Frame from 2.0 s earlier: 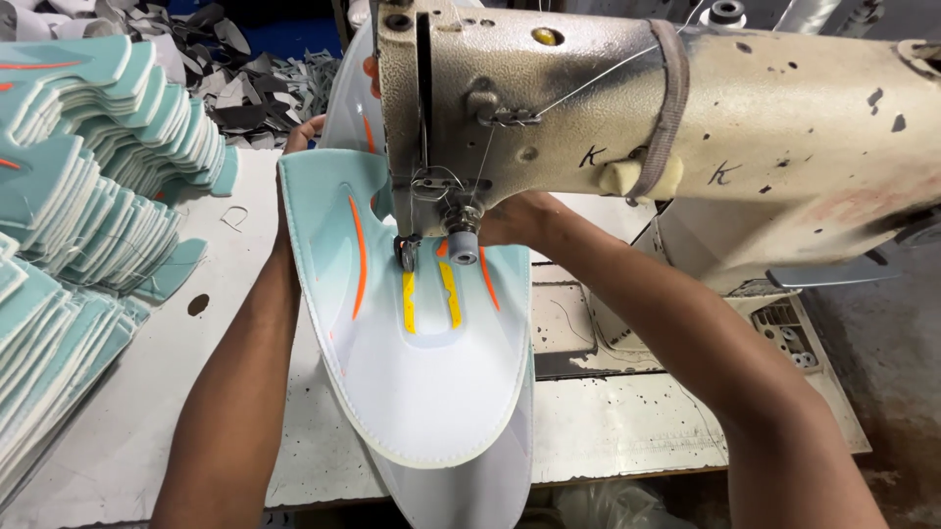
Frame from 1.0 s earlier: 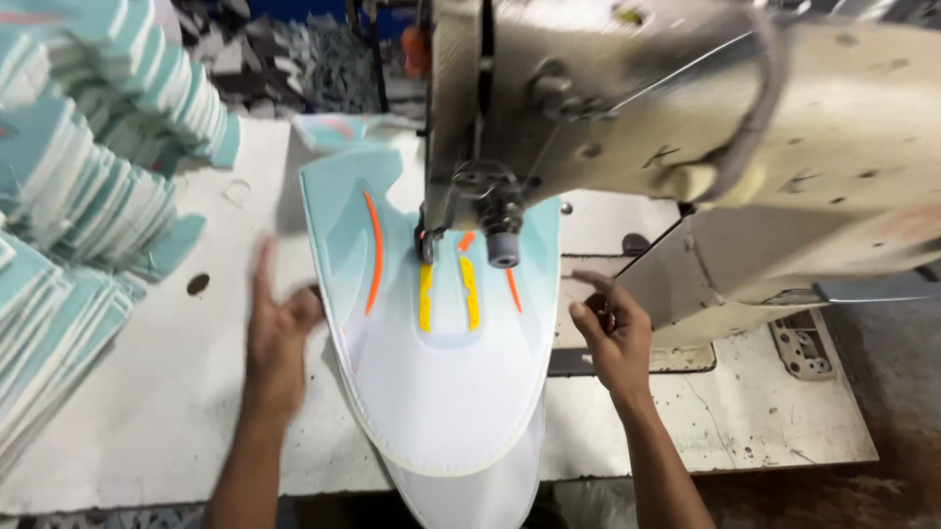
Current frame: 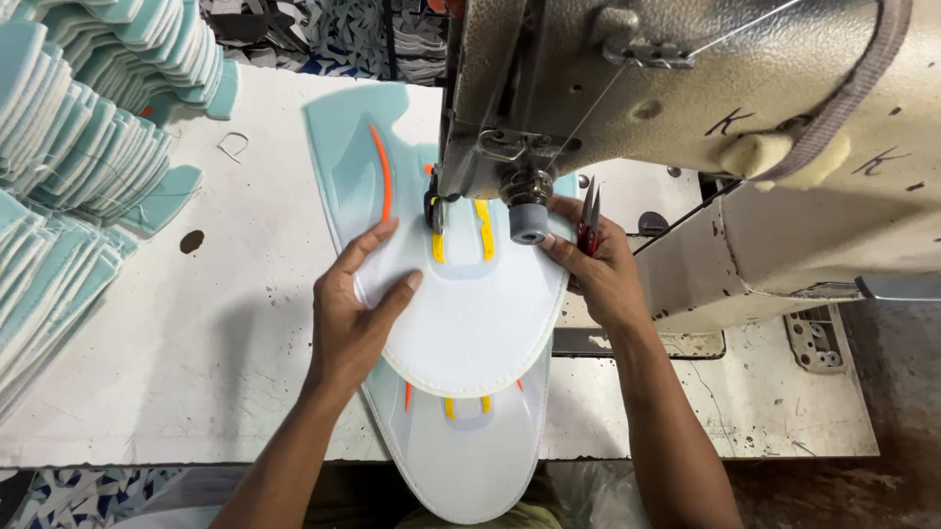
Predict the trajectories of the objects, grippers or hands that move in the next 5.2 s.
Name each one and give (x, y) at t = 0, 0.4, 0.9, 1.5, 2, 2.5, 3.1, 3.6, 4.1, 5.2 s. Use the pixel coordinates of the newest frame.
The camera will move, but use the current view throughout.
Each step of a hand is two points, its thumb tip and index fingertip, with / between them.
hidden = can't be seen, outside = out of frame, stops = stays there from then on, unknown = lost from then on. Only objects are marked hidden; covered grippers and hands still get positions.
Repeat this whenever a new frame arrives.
mint and white shoe upper: (456, 247) (463, 228) (470, 234) (496, 284) (504, 290) (477, 292) (467, 294) (438, 204) stops
mint and white shoe upper: (463, 438) (463, 438) (463, 438) (463, 438) (463, 438) (463, 438) (463, 438) (463, 438) (467, 433) (463, 388)
red-handled thread snips: (590, 223) (586, 213) (563, 296) hidden hidden (624, 294) (607, 303) (641, 269) (558, 385) (622, 334)
left hand: (421, 280)/(398, 224) (420, 253)/(396, 198) (410, 220)/(410, 157) (463, 315)/(417, 260) (429, 279)/(415, 221) (395, 298)/(349, 229) (379, 281)/(354, 230) (325, 265)/(307, 231) (413, 416)/(364, 374) (405, 322)/(392, 285)
right hand: (541, 237)/(543, 207) (540, 223)/(545, 195) (512, 297)/(512, 268) (500, 390)/(503, 355) (577, 182)/(595, 173) (572, 305)/(578, 275) (565, 303)/(572, 275) (604, 274)/(586, 264) (525, 400)/(558, 360) (571, 327)/(564, 323)

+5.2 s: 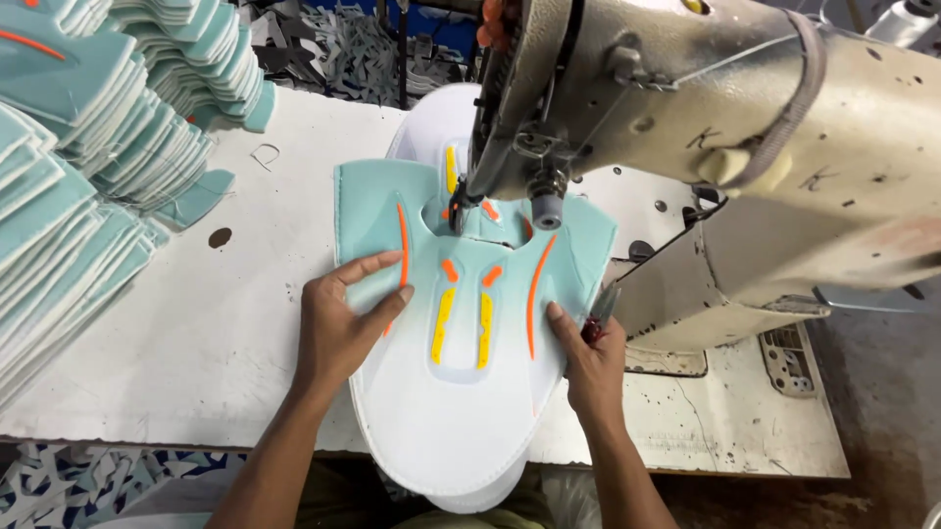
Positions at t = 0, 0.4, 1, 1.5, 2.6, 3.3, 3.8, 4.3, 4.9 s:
mint and white shoe upper: (438, 140) (438, 140) (438, 140) (438, 140) (398, 28) hidden hidden hidden hidden
mint and white shoe upper: (460, 331) (459, 311) (463, 285) (457, 269) (457, 269) (469, 257) (467, 229) (469, 217) (472, 241)
red-handled thread snips: (600, 316) (594, 303) (589, 266) (577, 254) hidden (596, 256) (585, 225) (584, 222) (544, 330)
left hand: (408, 292)/(398, 261) (405, 273)/(400, 244) (408, 253)/(398, 226) (363, 239)/(322, 200) (360, 97)/(336, 75) (439, 309)/(425, 263) (436, 273)/(420, 230) (437, 257)/(426, 213) (385, 219)/(320, 161)
right hand: (555, 308)/(549, 307) (548, 295)/(544, 293) (547, 259)/(544, 270) (563, 263)/(565, 254) (507, 178)/(511, 166) (552, 265)/(550, 235) (543, 236)/(544, 208) (543, 230)/(545, 206) (499, 319)/(501, 295)

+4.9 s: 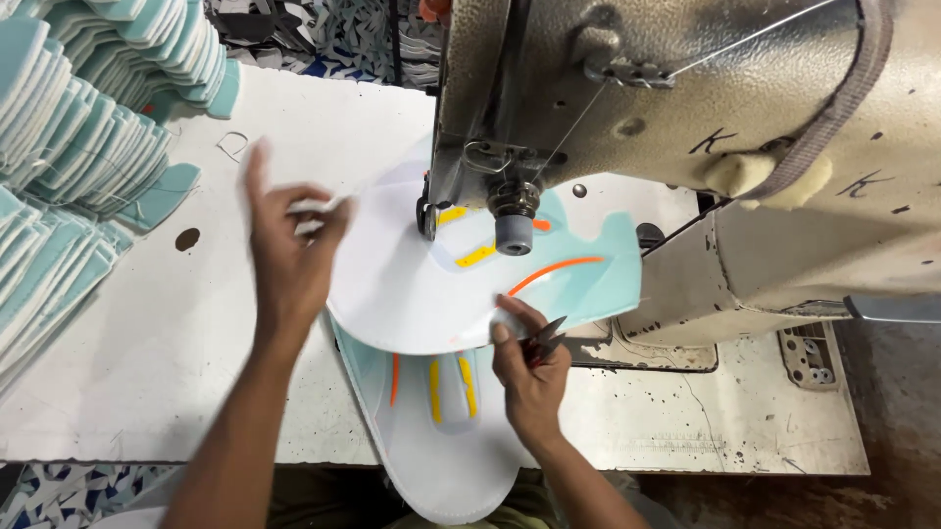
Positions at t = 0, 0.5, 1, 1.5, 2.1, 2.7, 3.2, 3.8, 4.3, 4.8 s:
mint and white shoe upper: (459, 250) (471, 264) (480, 272) (462, 293) (461, 274) (435, 209) stops
mint and white shoe upper: (445, 414) (445, 414) (445, 414) (445, 414) (445, 414) (445, 414) (445, 414) (473, 482) (498, 526) outside
red-handled thread snips: (541, 341) (561, 260) (580, 184) (614, 300) (608, 278) (566, 338) (540, 377) (545, 379) (571, 375) (572, 378)
left hand: (363, 225)/(289, 161) (432, 294)/(404, 245) (409, 255)/(418, 203) (386, 310)/(355, 242) (383, 271)/(361, 208) (303, 329)/(288, 310) (415, 394)/(342, 348) (419, 396)/(354, 354) (413, 393)/(368, 370) (402, 385)/(368, 365)
right hand: (493, 330)/(495, 301) (510, 384)/(496, 358) (569, 190)/(580, 180) (563, 303)/(565, 282) (561, 278)/(563, 262) (574, 329)/(571, 319) (523, 368)/(539, 349) (532, 372)/(545, 354) (558, 366)/(558, 359) (544, 382)/(552, 360)

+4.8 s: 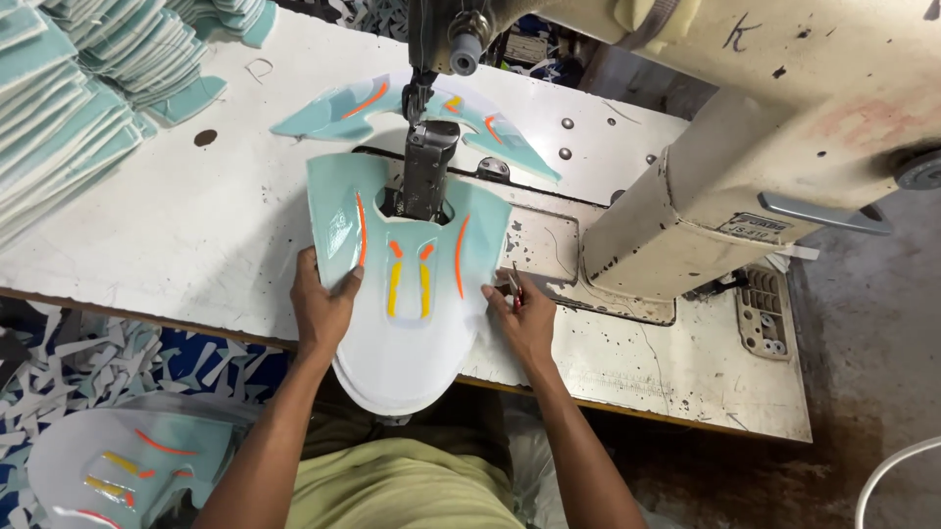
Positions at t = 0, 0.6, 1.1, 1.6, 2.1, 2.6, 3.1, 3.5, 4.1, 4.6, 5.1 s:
mint and white shoe upper: (415, 115) (415, 115) (415, 115) (415, 115) (415, 115) (415, 115) (415, 115) (415, 115) (400, 81) (389, 57) outside
mint and white shoe upper: (407, 289) (395, 290) (406, 296) (399, 298) (386, 91) (368, 168) (384, 159) (397, 152) (409, 139) stops
red-handled thread snips: (515, 289) (495, 299) (503, 309) (505, 314) (534, 197) (512, 213) (518, 175) (525, 154) (529, 158) hidden hidden
left hand: (359, 271)/(331, 251) (369, 305)/(311, 255) (365, 292)/(333, 242) (362, 309)/(358, 280) (343, 119)/(341, 102) (338, 156)/(340, 138) (348, 139)/(346, 116) (354, 124)/(351, 101) (290, 112)/(259, 94) (318, 68)/(332, 62) outside
right hand: (487, 285)/(500, 276) (478, 301)/(486, 287) (470, 308)/(474, 290) (470, 321)/(474, 305) (494, 183)/(498, 162) (459, 205)/(466, 190) (468, 170)/(475, 159) (473, 151)/(479, 142) (509, 159)/(514, 149) (479, 98)/(492, 84) (476, 89)/(484, 95)

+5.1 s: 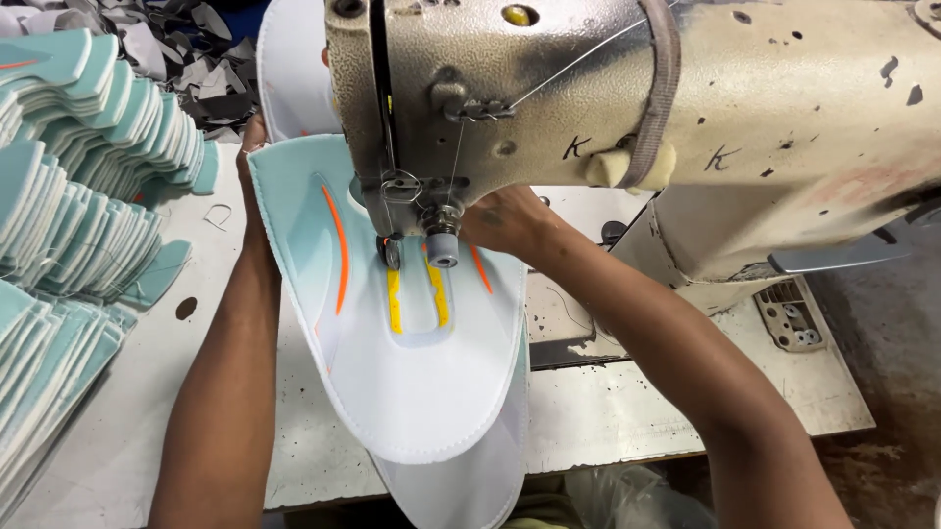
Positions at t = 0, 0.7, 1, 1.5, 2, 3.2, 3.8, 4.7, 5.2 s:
mint and white shoe upper: (301, 73) (325, 83) (334, 87) (347, 92) (348, 158) hidden hidden hidden hidden
mint and white shoe upper: (412, 301) (412, 301) (412, 301) (412, 301) (412, 301) (425, 298) (431, 310) (456, 344) (435, 365)
red-handled thread snips: hidden (557, 252) (504, 225) (545, 267) (585, 307) (537, 263) (521, 372) (557, 367) (579, 364)
left hand: (267, 129)/(272, 111) (308, 312)/(272, 283) (338, 241)/(338, 227) (310, 183)/(273, 181) (356, 367)/(318, 306) (396, 322)/(373, 278) (355, 280)/(315, 220) (404, 352)/(392, 301) (357, 342)/(324, 285)
right hand: (465, 219)/(475, 221) (547, 267)/(561, 255) (502, 245)/(514, 218) (487, 201)/(495, 213) (554, 314)/(547, 275) (495, 284)/(496, 262) (478, 369)/(480, 337) (525, 262)/(535, 237) (538, 378)/(533, 349)

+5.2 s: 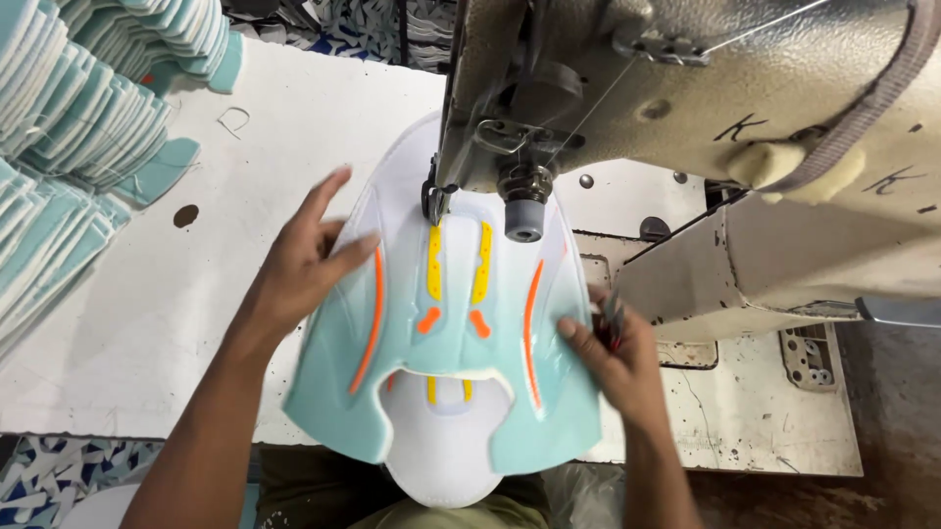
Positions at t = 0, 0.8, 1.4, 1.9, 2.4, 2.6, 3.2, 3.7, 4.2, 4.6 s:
mint and white shoe upper: (456, 287) (457, 243) (458, 199) (445, 161) (435, 152) (437, 151) (408, 119) (417, 225) stops
red-handled thread snips: (610, 319) (601, 282) (607, 241) hidden hidden hidden hidden hidden (572, 349) (584, 381)
left hand: (378, 244)/(352, 176) (377, 236)/(356, 180) (382, 200)/(351, 147) (383, 156)/(347, 114) (378, 149)/(341, 112) (380, 148)/(341, 113) (374, 114)/(340, 98) (338, 331)/(299, 302) (393, 395)/(329, 344) (163, 396)/(71, 382)
right hand: (563, 324)/(562, 295) (555, 278)/(556, 251) (586, 236)/(590, 207) unknown

